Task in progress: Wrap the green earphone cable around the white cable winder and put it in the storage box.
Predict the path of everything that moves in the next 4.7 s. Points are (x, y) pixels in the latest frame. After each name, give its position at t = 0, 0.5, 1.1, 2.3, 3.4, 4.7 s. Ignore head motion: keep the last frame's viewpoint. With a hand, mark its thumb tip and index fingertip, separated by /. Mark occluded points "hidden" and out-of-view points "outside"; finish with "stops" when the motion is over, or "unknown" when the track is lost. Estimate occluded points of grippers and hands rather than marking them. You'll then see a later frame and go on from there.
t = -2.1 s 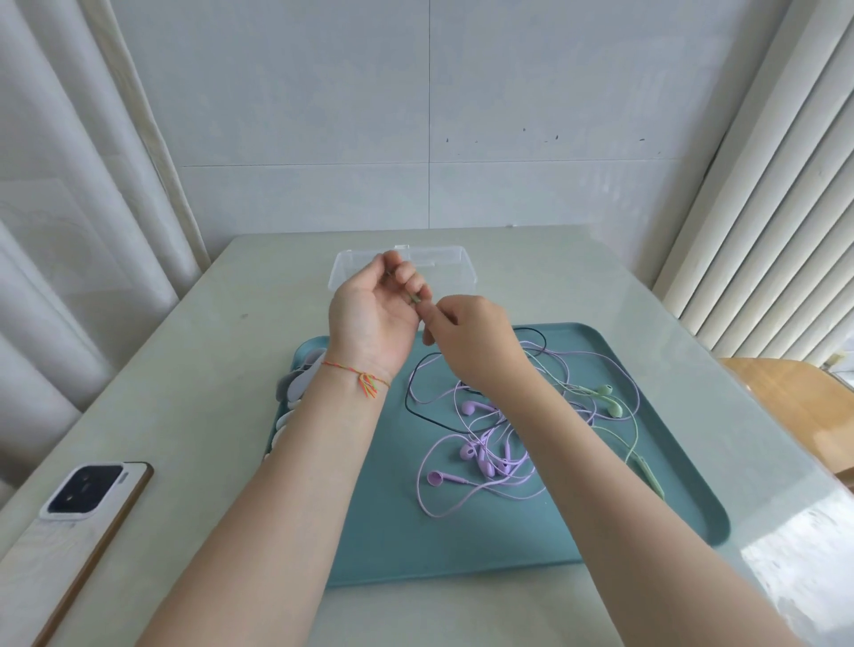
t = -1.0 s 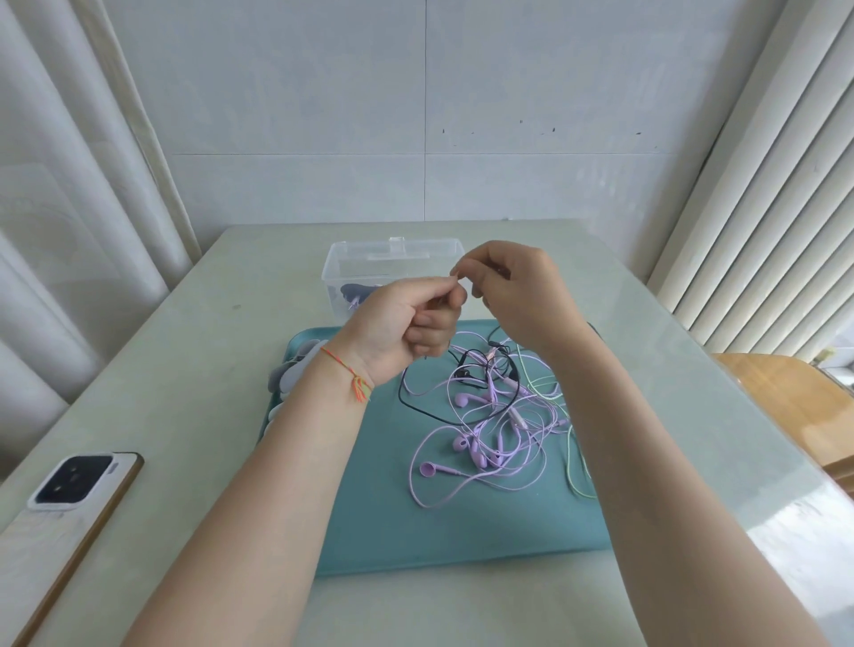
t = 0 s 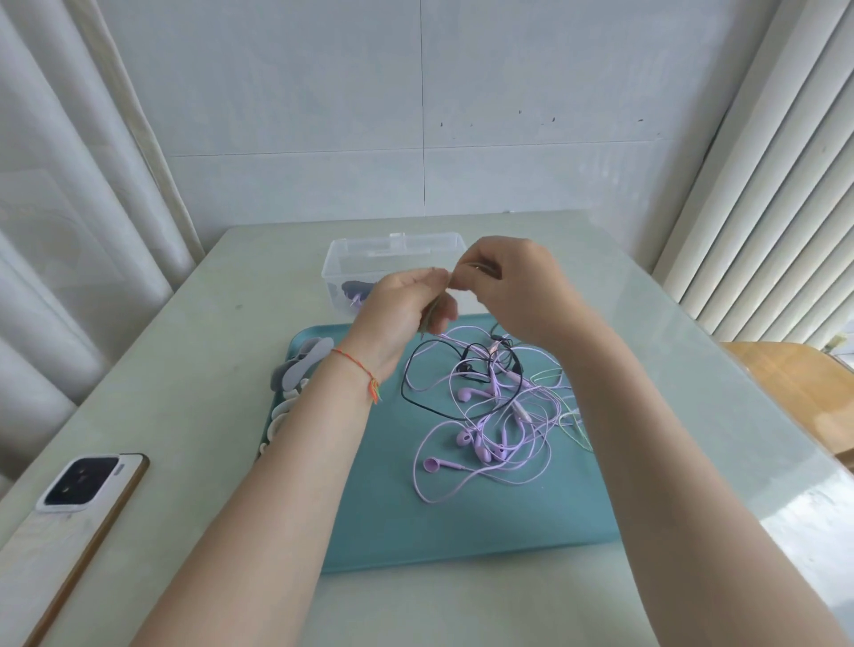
green earphones: (435, 304) (432, 275) (411, 282) (424, 289) (439, 305) (436, 318)
left hand: (442, 274)/(464, 292) (437, 244)/(451, 271) (388, 232)/(420, 231) (417, 235)/(443, 244) (446, 266)/(459, 302) (411, 312)/(409, 338)
right hand: (462, 270)/(459, 279) (457, 280)/(463, 301) (437, 311)/(424, 329) (451, 287)/(450, 308) (455, 305)/(449, 319) (561, 268)/(539, 258)

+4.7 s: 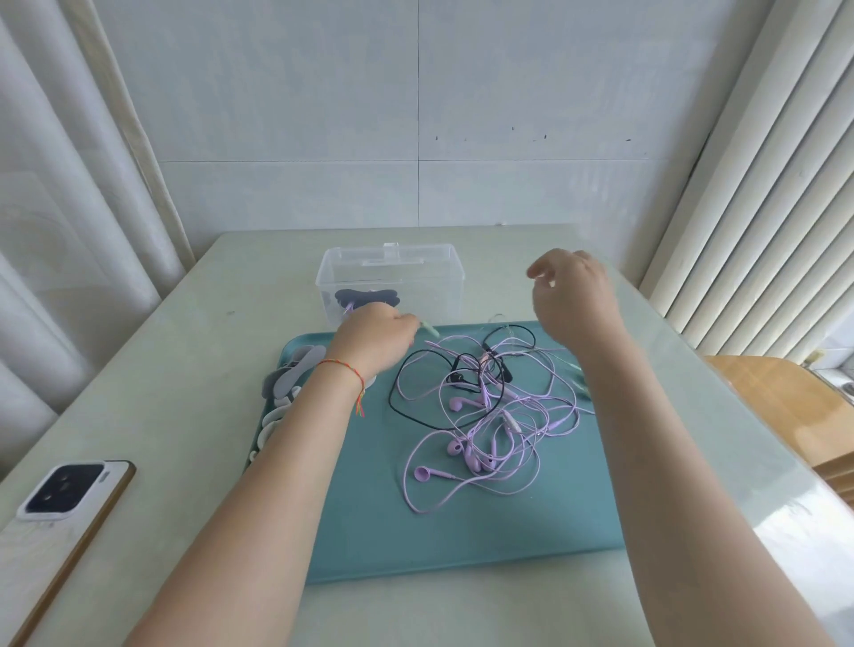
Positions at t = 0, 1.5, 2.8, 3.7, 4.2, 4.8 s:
green earphones: (428, 328) (435, 335) (437, 289) (438, 322) (448, 321) (476, 321)
left hand: (404, 321)/(401, 347) (449, 304)/(466, 326) (447, 292)/(460, 312) (452, 323)/(449, 342) (471, 321)/(456, 337) (479, 314)/(473, 342)
right hand: (551, 281)/(530, 271) (461, 298)/(462, 314) (456, 353)/(440, 362) (490, 332)/(472, 326) (482, 329)/(477, 320) (467, 299)/(460, 306)

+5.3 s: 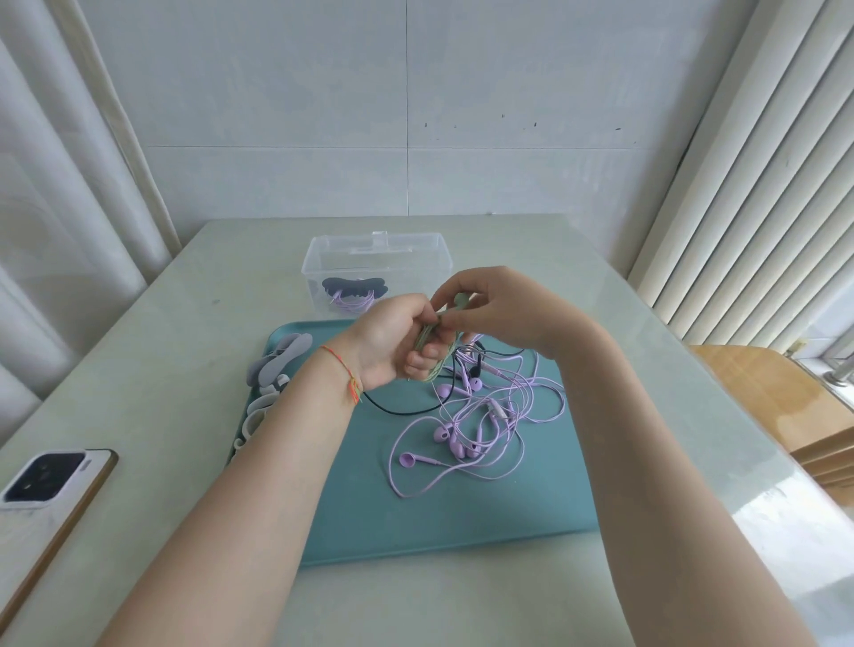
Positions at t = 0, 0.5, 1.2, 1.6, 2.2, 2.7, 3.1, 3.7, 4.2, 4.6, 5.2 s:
green earphones: (440, 340) (432, 358) (431, 328) (402, 332) (402, 312) (418, 310) (421, 312) (436, 321) (417, 318) (424, 329) (431, 337)
white cable winder: (335, 372) (335, 372) (335, 372) (335, 372) (361, 333) (378, 312) (373, 317) (408, 305) (400, 275) (402, 290) (424, 324)
left hand: (434, 321)/(443, 341) (424, 273)/(428, 312) (417, 302)/(429, 300) (325, 335)/(338, 343) (400, 335)/(393, 311) (400, 334)/(419, 296) (392, 276)/(417, 302) (438, 267)/(417, 302) (432, 261)/(424, 272) (421, 266)/(426, 304) (417, 310)/(415, 307)
right hand: (440, 317)/(435, 310) (418, 338)/(426, 316) (437, 300)/(432, 296) (409, 303)/(406, 301) (415, 288)/(412, 286) (426, 283)/(426, 282) (431, 283)/(427, 282) (440, 280)/(437, 276) (422, 280)/(419, 284) (422, 294)/(421, 294) (439, 312)/(422, 303)

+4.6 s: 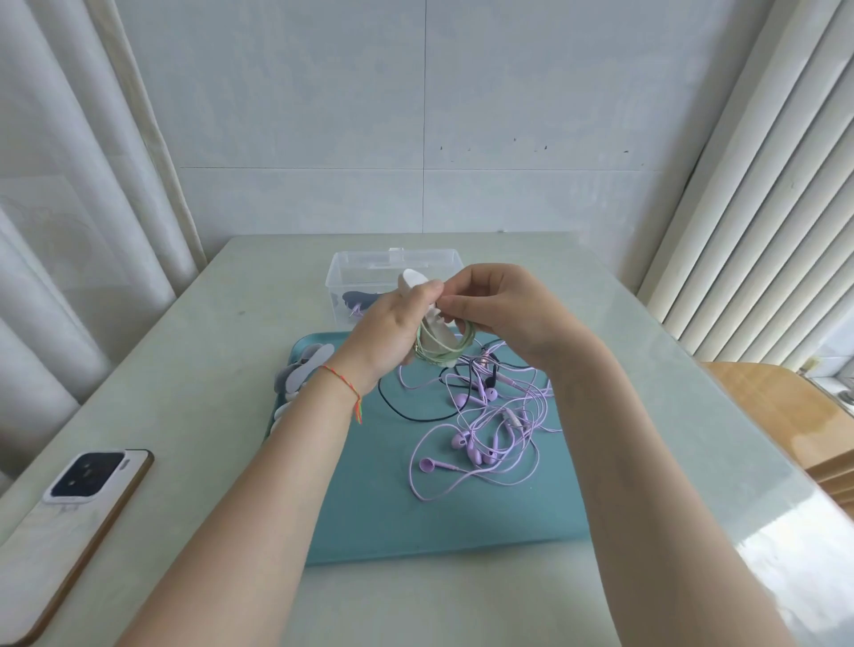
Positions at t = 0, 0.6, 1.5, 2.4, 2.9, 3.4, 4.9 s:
green earphones: (444, 339) (451, 347) (439, 306) (431, 309) (423, 307) (436, 307) (445, 301)
white cable winder: (427, 302) (446, 334) (424, 299) (428, 305) (420, 300) (429, 302) (444, 294)
left hand: (442, 280)/(446, 315) (437, 321)/(435, 319) (419, 288)/(420, 284) (404, 295)/(405, 301) (400, 288)/(407, 299) (412, 293)/(415, 298) (414, 293)/(420, 290)
right hand: (442, 307)/(442, 306) (458, 323)/(443, 315) (446, 314)/(462, 292) (456, 301)/(451, 299) (437, 320)/(447, 296) (463, 312)/(457, 304) (474, 292)/(448, 283)

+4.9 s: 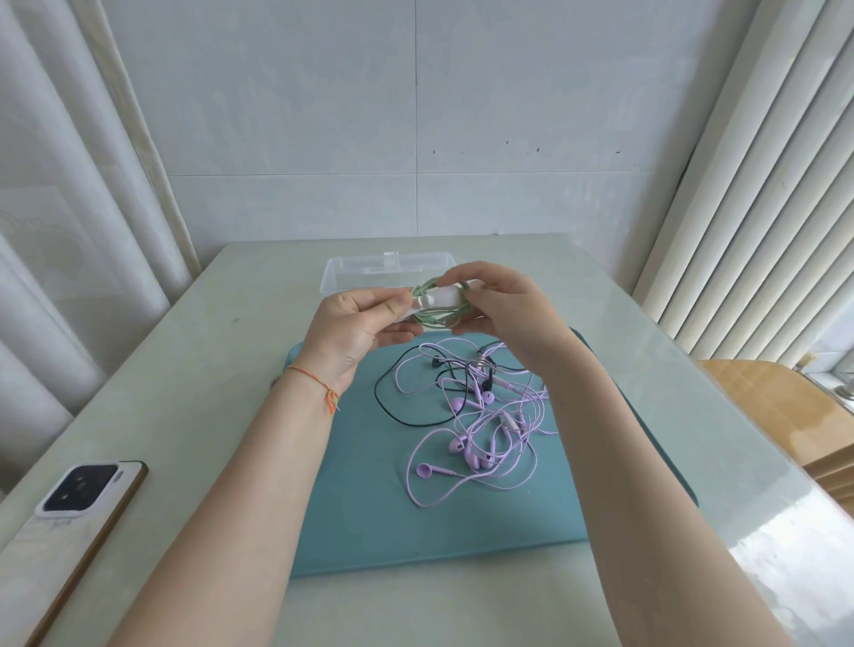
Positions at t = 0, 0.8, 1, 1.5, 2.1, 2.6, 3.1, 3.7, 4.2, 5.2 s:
green earphones: (439, 306) (441, 327) (442, 325) (429, 334) (422, 332) (427, 339) (428, 336) (434, 310) (418, 279) (417, 308)
white cable winder: (438, 299) (433, 322) (434, 318) (426, 325) (418, 315) (432, 326) (432, 324) (430, 300) (411, 268) (417, 289)
left hand: (408, 298)/(414, 295) (415, 312)/(419, 306) (416, 310)/(421, 305) (411, 309)/(418, 315) (419, 308)/(410, 327) (422, 315)/(429, 319) (419, 311)/(424, 313) (404, 294)/(408, 297) (385, 271)/(398, 274) (400, 284)/(390, 280)
right hand: (469, 296)/(442, 288) (460, 321)/(454, 318) (457, 319)/(451, 310) (456, 325)/(451, 321) (455, 326)/(437, 310) (442, 342)/(453, 323) (436, 338)/(451, 320) (463, 314)/(456, 291) (445, 270)/(454, 265) (443, 281)/(440, 281)

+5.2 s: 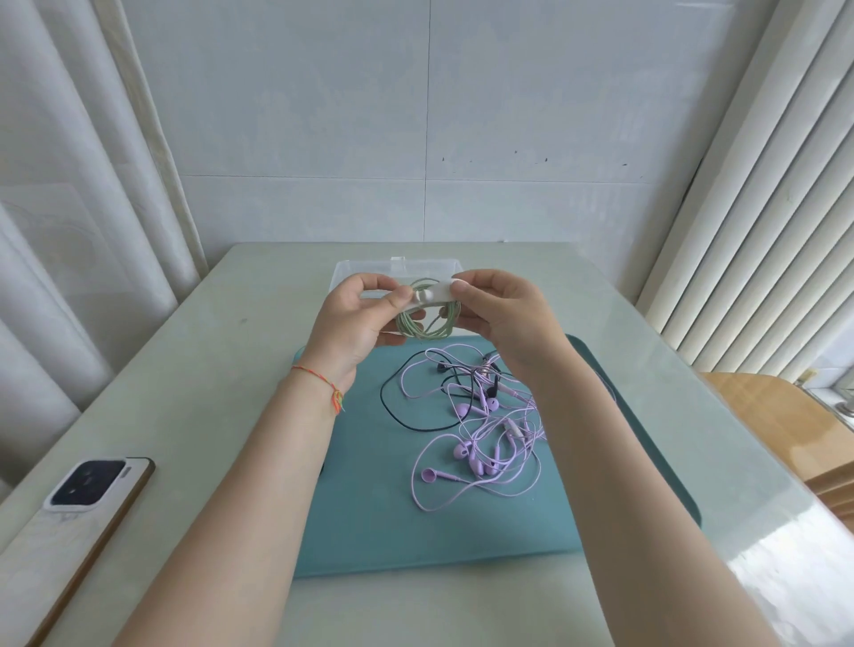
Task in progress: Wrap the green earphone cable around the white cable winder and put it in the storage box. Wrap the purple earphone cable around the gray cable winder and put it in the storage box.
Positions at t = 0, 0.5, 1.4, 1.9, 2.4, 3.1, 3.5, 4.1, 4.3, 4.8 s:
green earphones: (427, 313) (430, 319) (388, 265) (372, 290) (410, 276) (379, 291) (377, 300) (377, 300) (377, 300) hidden
white cable winder: (427, 295) (434, 304) (386, 256) (375, 293) (407, 278) (377, 296) (383, 297) (383, 297) (383, 297) hidden
purple earphones: (487, 431) (487, 431) (487, 431) (487, 431) (487, 431) (487, 431) (487, 431) (487, 431) (492, 427) (524, 378)
left hand: (410, 289)/(399, 285) (422, 290)/(412, 275) (334, 287)/(341, 267) (336, 281)/(343, 267) (368, 273)/(372, 291) (333, 262)/(350, 277) (320, 264)/(328, 276) (385, 353)/(380, 369) (415, 351)/(413, 363) (449, 260)/(468, 289)
right hand: (453, 288)/(450, 287) (457, 308)/(455, 312) (394, 250)/(416, 264) (391, 291)/(400, 293) (417, 267)/(444, 275) (401, 296)/(414, 310) (410, 236)/(403, 247) (452, 415)/(483, 386) (487, 380)/(499, 375) (533, 276)/(521, 279)

